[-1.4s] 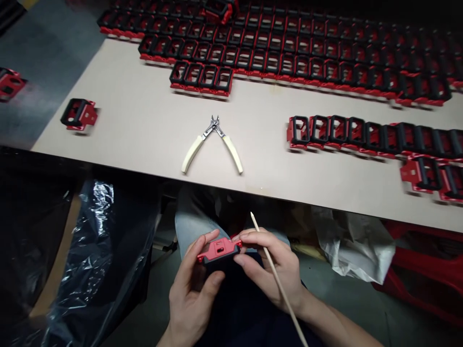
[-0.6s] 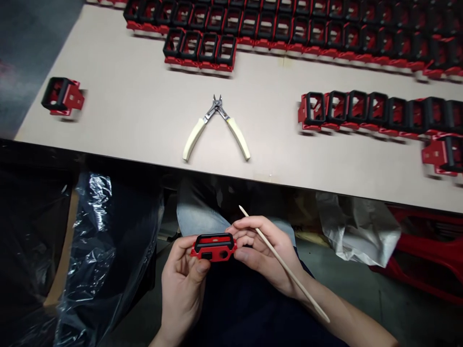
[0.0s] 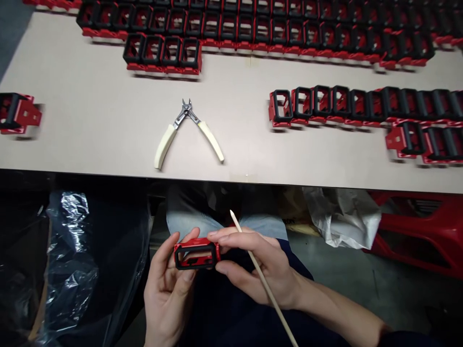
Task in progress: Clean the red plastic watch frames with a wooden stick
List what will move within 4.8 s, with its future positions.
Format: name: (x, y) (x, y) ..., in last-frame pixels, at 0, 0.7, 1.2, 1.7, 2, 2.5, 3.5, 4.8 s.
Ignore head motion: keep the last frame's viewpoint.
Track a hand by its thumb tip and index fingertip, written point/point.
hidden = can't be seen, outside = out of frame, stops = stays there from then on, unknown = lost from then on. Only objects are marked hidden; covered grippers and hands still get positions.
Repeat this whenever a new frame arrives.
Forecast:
wooden stick: (264, 280) (264, 284) (268, 275) (269, 274) (270, 275) (261, 286) (254, 320) (251, 322)
red and black watch frame: (197, 254) (200, 259) (206, 255) (206, 256) (207, 256) (204, 261) (174, 271) (178, 271)
left hand: (192, 256)/(178, 236) (198, 268)/(183, 248) (185, 263)/(180, 245) (188, 266)/(182, 250) (192, 265)/(185, 249) (205, 263)/(192, 243) (176, 274)/(152, 255) (179, 270)/(162, 250)
right hand: (218, 269)/(214, 246) (223, 274)/(214, 249) (218, 262)/(214, 243) (219, 258)/(214, 244) (220, 260)/(216, 245) (221, 251)/(197, 229) (197, 305)/(190, 305) (204, 293)/(191, 302)

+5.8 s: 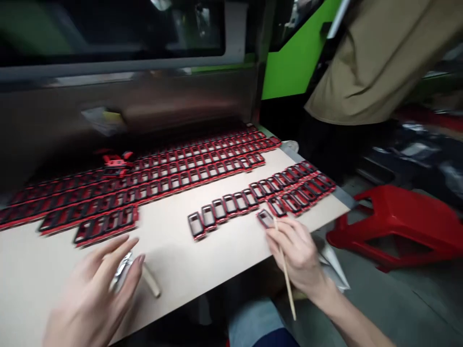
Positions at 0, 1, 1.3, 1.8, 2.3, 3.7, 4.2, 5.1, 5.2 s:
wooden stick: (285, 270) outside outside outside outside outside outside outside outside
red and black watch frame: (131, 218) outside outside outside outside outside outside outside outside
right hand: (277, 232)/(266, 235) outside outside outside outside outside outside outside outside

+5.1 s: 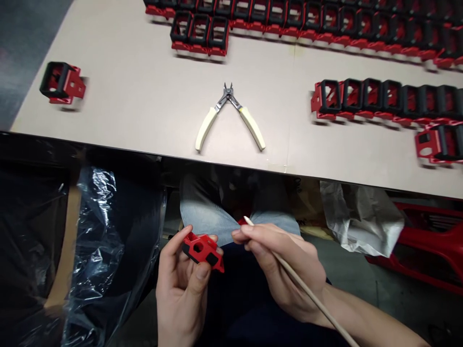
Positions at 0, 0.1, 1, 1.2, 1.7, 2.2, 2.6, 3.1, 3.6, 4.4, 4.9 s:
wooden stick: (300, 281) (288, 283) (291, 304) (284, 299) (293, 276) (365, 212) (301, 283) (315, 275) (311, 301) (285, 302) (286, 302)
red and black watch frame: (203, 251) (201, 250) (200, 253) (201, 253) (189, 250) (185, 252) (190, 250) (189, 256) (189, 258) (192, 257) (192, 256)
left hand: (206, 252)/(190, 229) (205, 253)/(188, 230) (206, 257)/(183, 233) (205, 257)/(181, 233) (195, 247)/(173, 233) (192, 249)/(169, 243) (198, 248)/(173, 244) (205, 251)/(167, 251) (208, 255)/(169, 256) (209, 257)/(172, 253) (208, 256)/(173, 251)
right hand: (248, 246)/(234, 240) (251, 246)/(231, 236) (231, 275)/(232, 284) (234, 264)/(231, 272) (252, 240)/(234, 226) (280, 186)/(270, 187) (249, 257)/(229, 241) (230, 266)/(229, 263) (224, 272)/(228, 273) (224, 277)/(226, 279) (226, 273)/(228, 279)

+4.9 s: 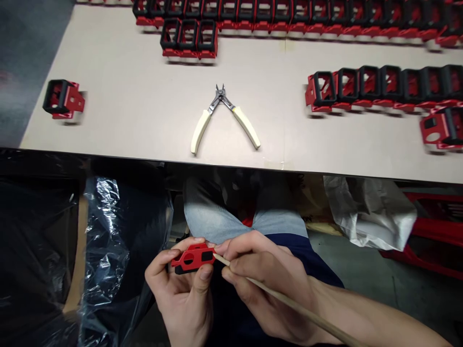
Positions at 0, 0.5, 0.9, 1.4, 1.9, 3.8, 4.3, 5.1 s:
wooden stick: (287, 302) (266, 283) (266, 280) (290, 259) (282, 267) (371, 254) (460, 175) (337, 264)
red and black watch frame: (193, 258) (195, 250) (208, 244) (218, 252) (210, 248) (291, 187) (428, 128) (421, 130)
red and black watch frame: (208, 40) (208, 40) (208, 40) (208, 40) (208, 40) (208, 40) (208, 40) (248, 225)
left hand: (209, 258)/(174, 254) (199, 251)/(182, 246) (200, 247)/(198, 238) (223, 257)/(202, 237) (212, 251)/(199, 239) unknown
right hand: (226, 274)/(227, 280) (235, 259)/(218, 252) (230, 252)/(228, 245) (230, 250)/(235, 235) (224, 266)/(229, 232) (325, 210)/(330, 202) (453, 132)/(456, 130) (281, 234)/(280, 216)

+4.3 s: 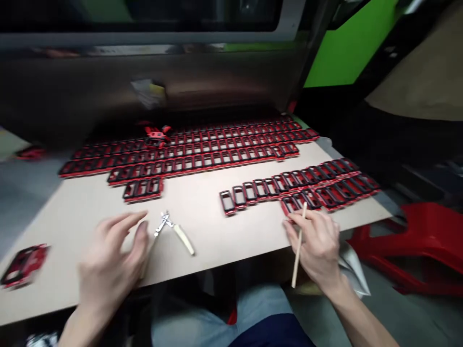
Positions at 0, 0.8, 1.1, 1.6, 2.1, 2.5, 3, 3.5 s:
wooden stick: (299, 245) outside outside outside outside outside outside outside
red and black watch frame: (156, 188) (195, 343) outside outside outside outside outside outside
left hand: (144, 219)/(149, 211) outside outside outside outside outside outside outside
right hand: (286, 218)/(285, 218) outside/(190, 337) outside outside outside outside outside outside

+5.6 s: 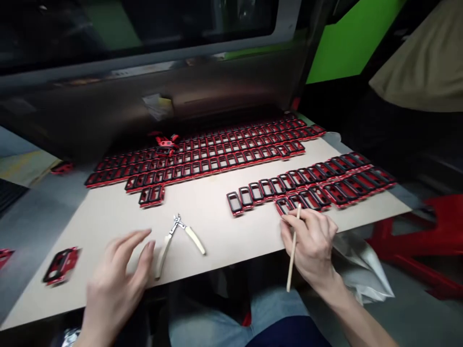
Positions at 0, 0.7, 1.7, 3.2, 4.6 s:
wooden stick: (293, 248) outside outside outside outside
red and black watch frame: (158, 195) (199, 323) outside outside outside
left hand: (160, 233)/(149, 225) (188, 330)/(178, 303) outside outside outside
right hand: (282, 218)/(278, 218) (224, 340)/(213, 330) outside outside outside

